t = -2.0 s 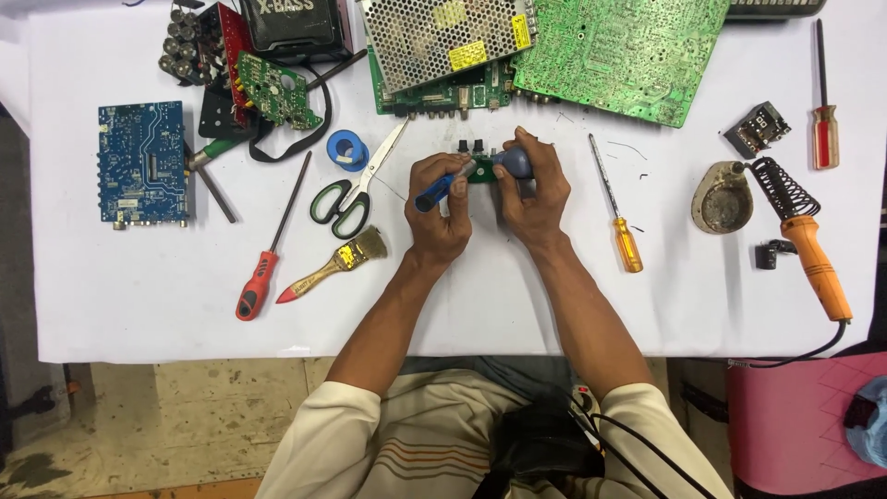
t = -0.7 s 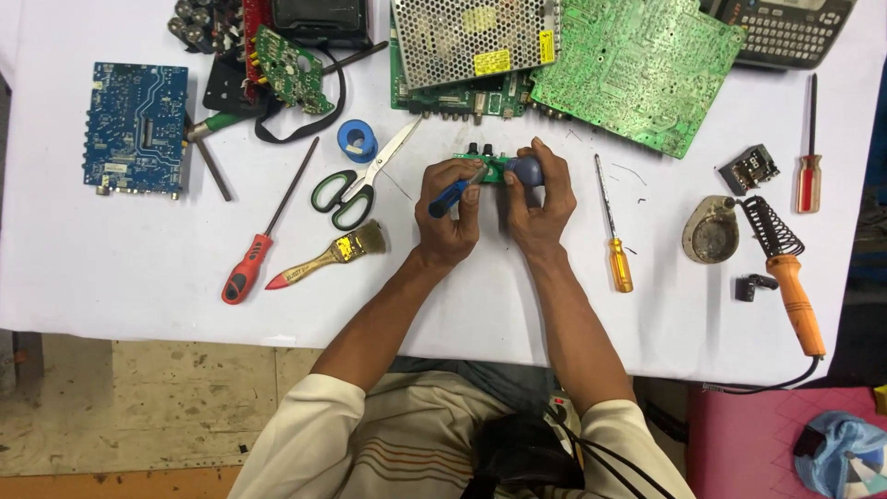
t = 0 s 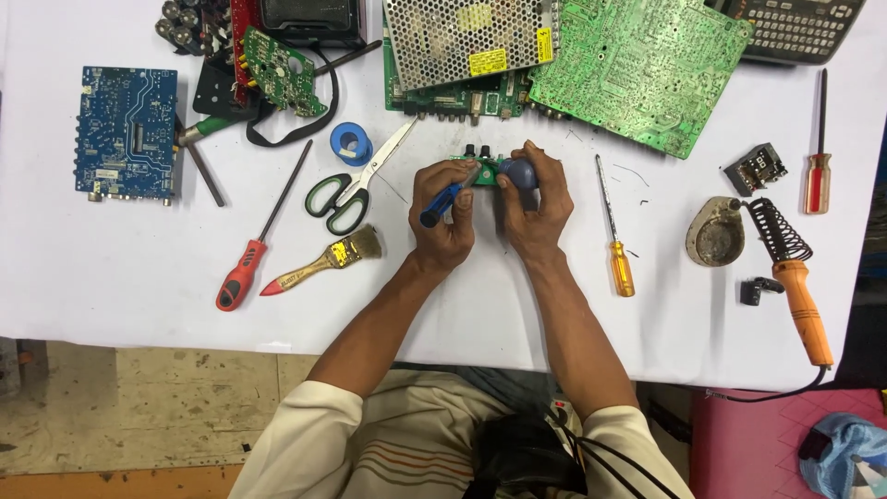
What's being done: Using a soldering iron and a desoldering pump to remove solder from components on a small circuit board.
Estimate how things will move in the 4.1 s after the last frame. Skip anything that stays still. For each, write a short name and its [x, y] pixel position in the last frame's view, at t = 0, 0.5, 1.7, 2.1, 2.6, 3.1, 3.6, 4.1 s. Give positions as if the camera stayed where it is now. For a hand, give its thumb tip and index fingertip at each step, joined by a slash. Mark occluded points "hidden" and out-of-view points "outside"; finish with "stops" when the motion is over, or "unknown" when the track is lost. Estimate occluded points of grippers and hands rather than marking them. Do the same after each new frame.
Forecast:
blue-handled pen-shaped tool with grey tip: [445, 201] [442, 200] [441, 197] [442, 200] [412, 186] [464, 201] [493, 197] [451, 199]
stubby blue-grey screwdriver: [518, 173] [519, 173] [522, 173] [523, 172] [533, 174] [569, 194] [519, 214] [575, 189]
left hand: [466, 190]/[467, 175] [461, 187]/[465, 173] [462, 187]/[465, 173] [462, 188]/[465, 174] [434, 180]/[442, 170] [489, 209]/[476, 204] [514, 215]/[493, 213] [474, 208]/[468, 197]
right hand: [503, 174]/[528, 143] [502, 173]/[527, 142] [506, 175]/[533, 144] [507, 174]/[534, 143] [515, 176]/[550, 143] [555, 208]/[606, 156] [505, 238]/[533, 193] [590, 209]/[603, 153]

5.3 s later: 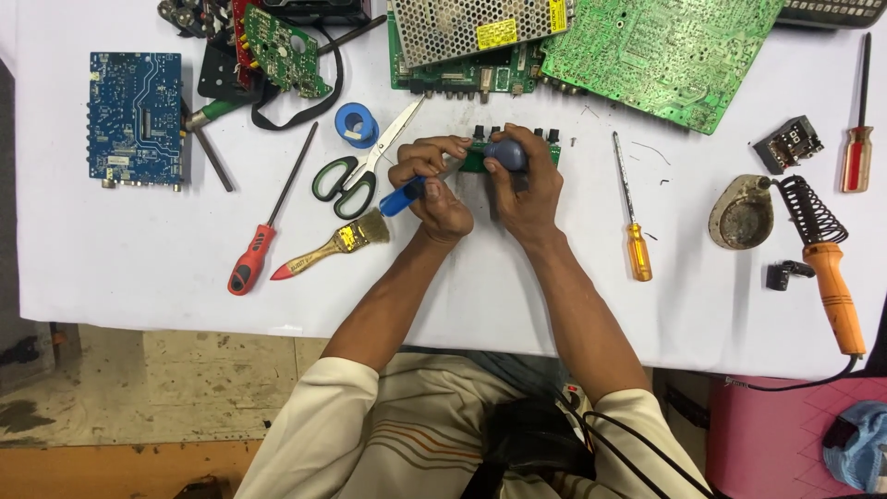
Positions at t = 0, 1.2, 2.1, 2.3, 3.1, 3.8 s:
left hand: [432, 184]/[433, 177] [445, 167]/[438, 157] [434, 176]/[429, 167] stops

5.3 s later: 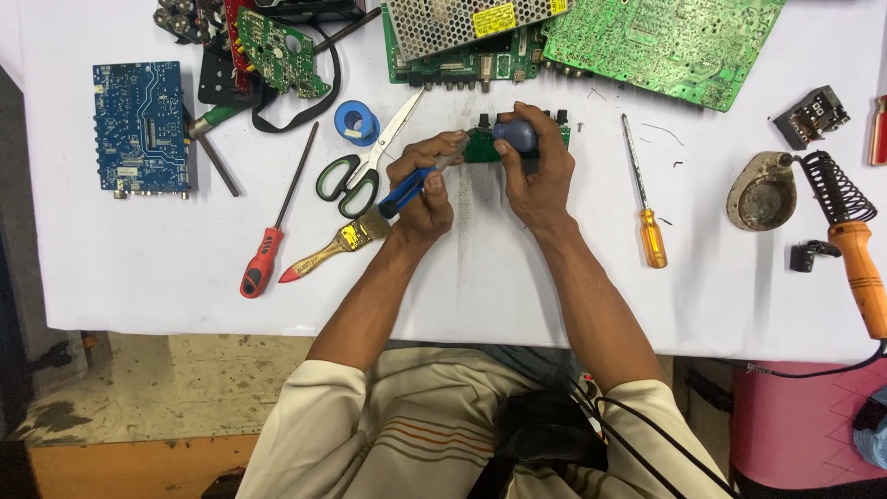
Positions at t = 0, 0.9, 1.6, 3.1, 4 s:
blue-handled pen-shaped tool with grey tip: [410, 187] [412, 192] [413, 193] [408, 154] [469, 149]
stubby blue-grey screwdriver: [516, 134] [517, 138] [518, 138] [610, 124] [595, 126]
small narrow green circuit board with knobs: [506, 144] [504, 146] [505, 146] [515, 145] [532, 138]
left hand: [437, 178]/[433, 160] [439, 174]/[437, 166] [440, 175]/[439, 167] [435, 147]/[437, 146] [493, 145]/[493, 138]
right hand: [501, 140]/[517, 106] [502, 142]/[518, 108] [502, 142]/[521, 107] [615, 123]/[629, 96] [590, 122]/[608, 98]

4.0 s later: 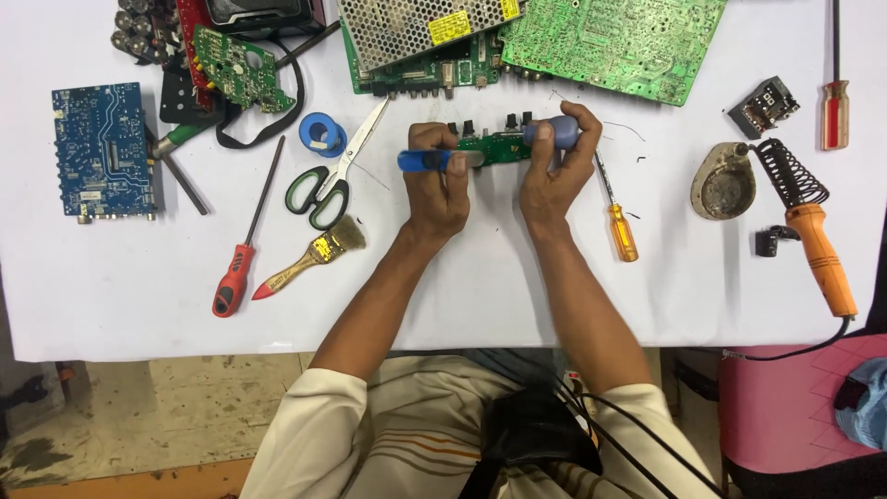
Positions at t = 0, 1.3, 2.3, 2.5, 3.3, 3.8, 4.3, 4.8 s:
blue-handled pen-shaped tool with grey tip: [432, 161] [443, 189] [448, 195] stops
stubby blue-grey screwdriver: [553, 133] [546, 151] stops
left hand: [455, 156]/[456, 149] [467, 183]/[465, 171] [472, 188]/[469, 177] stops
right hand: [548, 129]/[563, 105] [534, 151]/[548, 126] stops

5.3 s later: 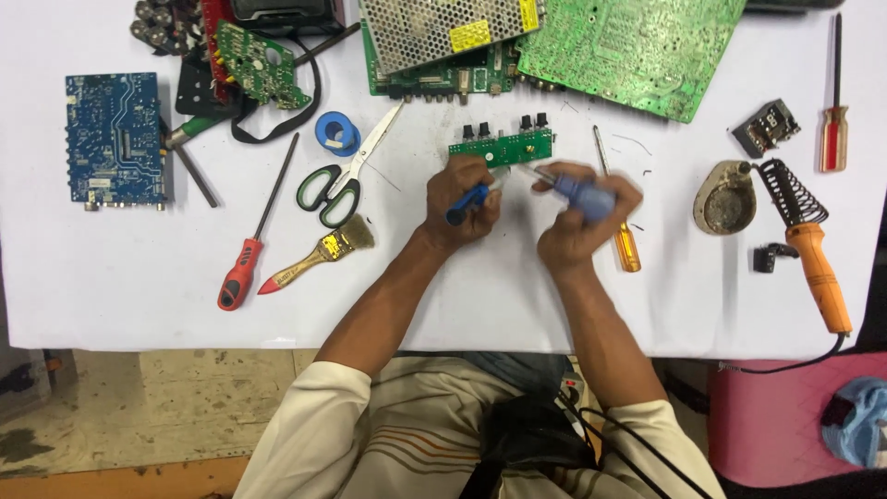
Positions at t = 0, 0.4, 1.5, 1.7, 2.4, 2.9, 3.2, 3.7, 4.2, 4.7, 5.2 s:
blue-handled pen-shaped tool with grey tip: [470, 202] [469, 191] [442, 193] [450, 188] [464, 193] [463, 145] [447, 155] [451, 139] [453, 157] [460, 155] [478, 137]
stubby blue-grey screwdriver: [583, 197] [502, 240] [579, 150] [575, 151] [563, 146] [569, 145] [569, 144] [571, 143] [566, 144] stops
small narrow green circuit board with knobs: [502, 148] [502, 148] [502, 148] [504, 148] [508, 143] [517, 141] stops
left hand: [494, 191]/[487, 180] [505, 202]/[496, 191] [489, 181]/[463, 174] [505, 171]/[474, 171] [498, 192]/[478, 171] [478, 155]/[479, 137] [466, 161]/[468, 143] [487, 146]/[478, 132] [482, 156]/[476, 144] [490, 160]/[484, 148] [506, 146]/[502, 122]
right hand: [563, 218]/[592, 183] [471, 280]/[503, 235] [570, 145]/[578, 132] [558, 147]/[566, 132] [547, 143]/[556, 131] [558, 140]/[566, 125] [556, 139]/[564, 124] [556, 137]/[566, 122] [552, 140]/[561, 125] stops

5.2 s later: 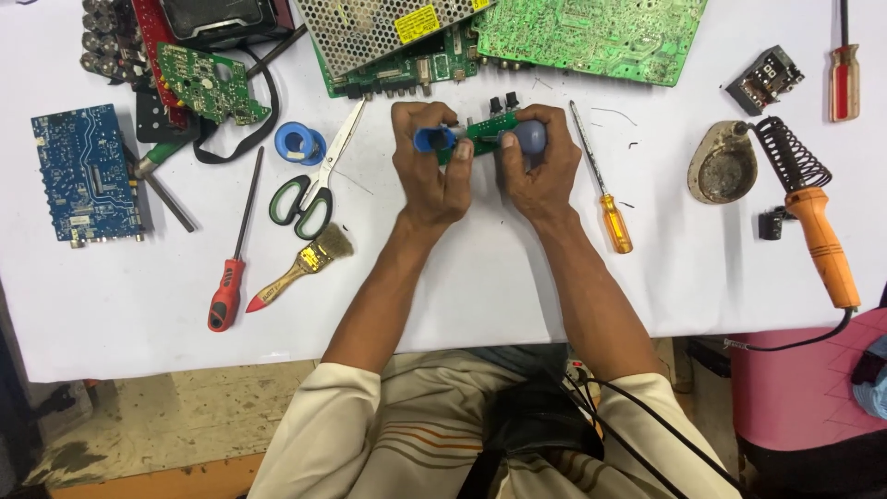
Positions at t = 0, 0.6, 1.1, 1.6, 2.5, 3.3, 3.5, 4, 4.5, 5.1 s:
blue-handled pen-shaped tool with grey tip: [435, 140] [414, 145] [422, 171] [421, 179] [433, 188] [431, 192] [431, 198] [442, 182] [438, 185] [442, 202]
stubby blue-grey screwdriver: [527, 137] [531, 134] [534, 135] [532, 135] [525, 140] [524, 139] [525, 139] [544, 130] [543, 133] [461, 204]
left hand: [465, 146]/[459, 120] [445, 151]/[450, 133] [448, 171]/[455, 167] [446, 176]/[448, 160] [454, 183]/[456, 167] [454, 180]/[457, 163] [452, 185]/[455, 169] [461, 176]/[465, 157] [458, 175]/[463, 157] [493, 184]/[480, 152]
right hand: [510, 136]/[521, 117] [512, 134]/[523, 116] [514, 134]/[525, 116] [513, 135]/[523, 118] [507, 139]/[519, 121] [509, 137]/[521, 119] [509, 137]/[519, 119] [527, 126]/[537, 111] [528, 128]/[541, 108] [425, 241]/[462, 206]

